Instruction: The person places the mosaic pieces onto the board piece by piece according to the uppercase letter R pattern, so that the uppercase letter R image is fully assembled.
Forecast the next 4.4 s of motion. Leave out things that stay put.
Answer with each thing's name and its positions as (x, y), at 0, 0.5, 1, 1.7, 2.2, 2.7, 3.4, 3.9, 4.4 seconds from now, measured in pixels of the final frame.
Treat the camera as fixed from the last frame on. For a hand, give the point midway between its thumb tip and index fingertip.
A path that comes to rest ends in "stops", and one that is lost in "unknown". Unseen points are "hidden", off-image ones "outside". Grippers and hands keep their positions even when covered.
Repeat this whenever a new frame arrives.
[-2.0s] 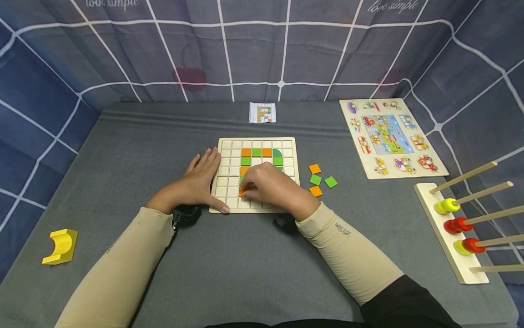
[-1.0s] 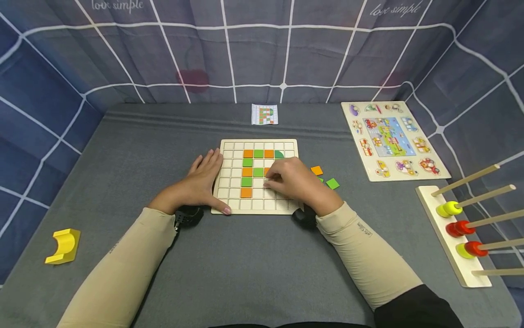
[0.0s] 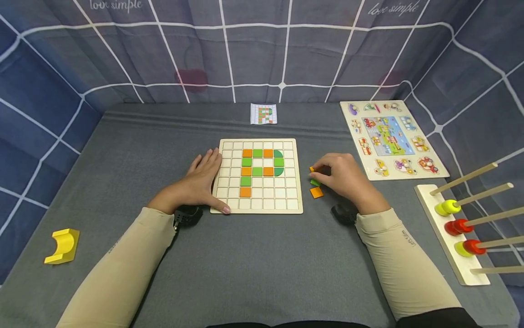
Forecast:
green square tile: (314, 183) (314, 183) (314, 182) (315, 180) (316, 180) (316, 180) (315, 180) (311, 180) (295, 181)
right hand: (311, 174) (315, 176) (315, 177) (315, 180) (314, 182) (315, 182) (313, 182) (308, 180) (293, 181)

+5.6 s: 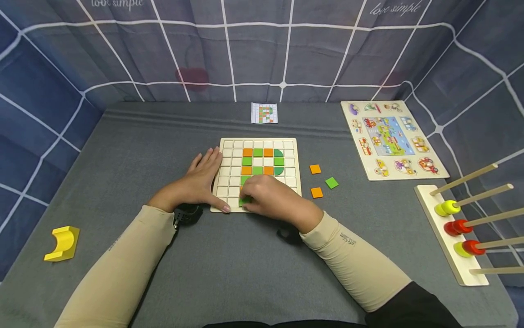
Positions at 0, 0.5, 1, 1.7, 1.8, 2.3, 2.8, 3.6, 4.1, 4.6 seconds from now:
right hand: (241, 205) (241, 209) (242, 209) (249, 198) (252, 195) (278, 177) (306, 168) (315, 168) stops

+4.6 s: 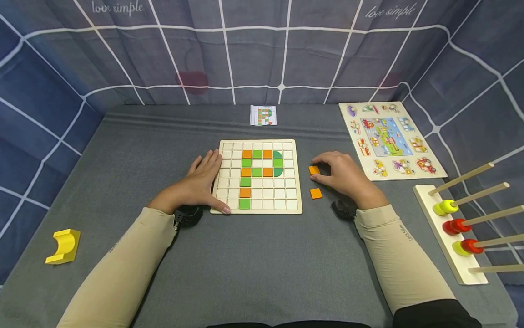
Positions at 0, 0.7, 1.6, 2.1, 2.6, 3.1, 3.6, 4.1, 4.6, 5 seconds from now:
orange square tile: (314, 169) (313, 170) (305, 171) (283, 175) (267, 179) (255, 184) stops
right hand: (311, 170) (311, 169) (303, 171) (281, 175) (265, 181) (253, 185) (252, 186) (254, 185) (269, 174) (293, 167)

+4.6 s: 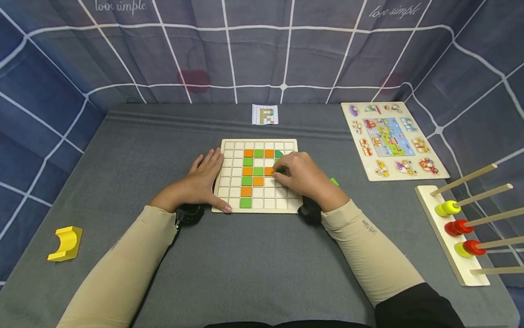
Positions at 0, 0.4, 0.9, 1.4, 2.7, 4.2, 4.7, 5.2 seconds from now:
green square tile: (334, 181) (334, 181) (334, 181) (334, 181) (331, 180) (329, 178) (322, 177) (306, 178)
right hand: (271, 173) (295, 167) (318, 165) (323, 171) (326, 181) (325, 178) (317, 177) (299, 179)

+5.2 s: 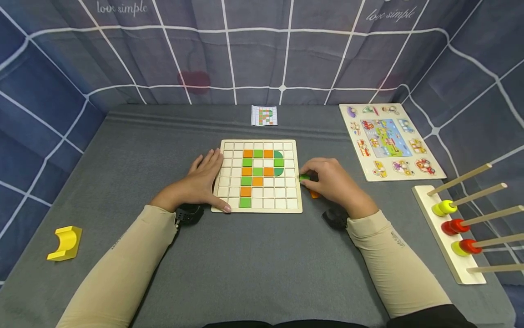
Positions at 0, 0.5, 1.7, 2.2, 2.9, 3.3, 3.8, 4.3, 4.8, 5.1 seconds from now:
green square tile: (305, 178) (279, 182) (269, 190) stops
right hand: (298, 179) (273, 185) (262, 194) (264, 194) (279, 183) (297, 179) (308, 180) (312, 184) (310, 193) (311, 194)

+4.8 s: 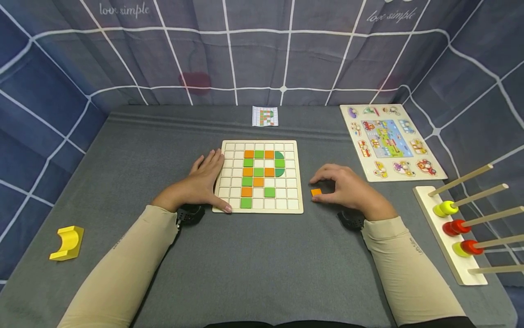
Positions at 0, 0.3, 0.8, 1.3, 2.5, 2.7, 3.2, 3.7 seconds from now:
orange square tile: (316, 192) (317, 194) (316, 193) (314, 194) (299, 193) (293, 196) (283, 202) hidden
right hand: (311, 193) (312, 194) (314, 195) (313, 194) (299, 194) (292, 197) (281, 204) unknown

